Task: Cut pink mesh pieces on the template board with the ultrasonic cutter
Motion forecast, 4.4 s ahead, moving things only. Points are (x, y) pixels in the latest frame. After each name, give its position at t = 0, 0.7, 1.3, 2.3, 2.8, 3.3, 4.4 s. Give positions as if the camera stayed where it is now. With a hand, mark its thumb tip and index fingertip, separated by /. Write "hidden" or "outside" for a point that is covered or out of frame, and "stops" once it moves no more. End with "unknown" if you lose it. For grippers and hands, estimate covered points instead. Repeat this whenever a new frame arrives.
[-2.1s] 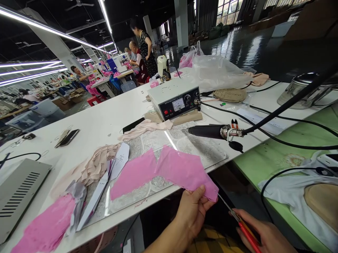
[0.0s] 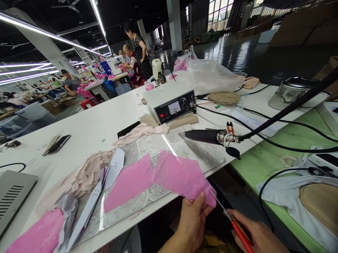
red-handled scissors: (233, 222) (232, 221) (231, 219) (228, 218) (225, 215) (223, 213) (219, 209)
left hand: (206, 191)/(206, 190) (201, 187)/(200, 187) (201, 186)/(200, 185) (201, 187)/(199, 187) (201, 187)/(200, 187) stops
right hand: (233, 230)/(221, 217) (232, 228)/(221, 213) (229, 228)/(219, 210) (228, 222)/(218, 209) (224, 221)/(216, 207) (221, 219)/(215, 210) (217, 216)/(212, 211)

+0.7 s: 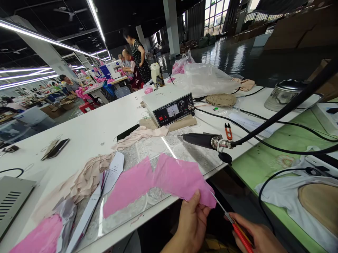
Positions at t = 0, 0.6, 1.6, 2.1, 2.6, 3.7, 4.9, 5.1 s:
red-handled scissors: (233, 224) (232, 222) (229, 221) (225, 217) (224, 216) (219, 212) (216, 208) (216, 207)
right hand: (233, 231)/(221, 216) (231, 231)/(219, 212) (229, 225)/(218, 212) (225, 224)/(217, 210) (222, 222)/(216, 212) (218, 219)/(212, 214) (214, 212)/(210, 213) (213, 212)/(211, 213)

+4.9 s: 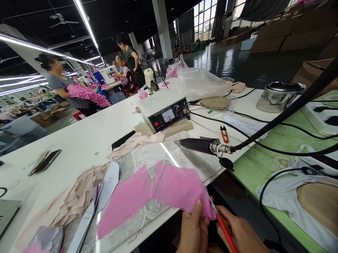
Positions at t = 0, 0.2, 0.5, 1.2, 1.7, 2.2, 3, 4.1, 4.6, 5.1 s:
red-handled scissors: (219, 216) (218, 216) (218, 215) (217, 213) (217, 212) (217, 212) (226, 210) (221, 213) stops
right hand: (217, 222)/(213, 222) (215, 221)/(214, 223) (216, 220)/(212, 222) (216, 218)/(213, 221) (218, 217)/(213, 218) (221, 219)/(213, 215) (223, 220)/(224, 224) (219, 226)/(218, 224) (221, 219)/(214, 216) (221, 219)/(214, 213)

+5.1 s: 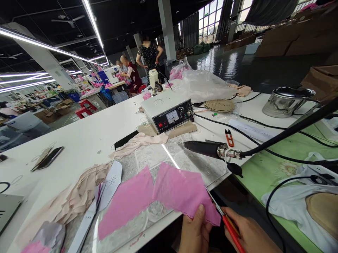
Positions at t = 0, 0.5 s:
right hand: (225, 225)/(217, 218) (223, 226)/(224, 230)

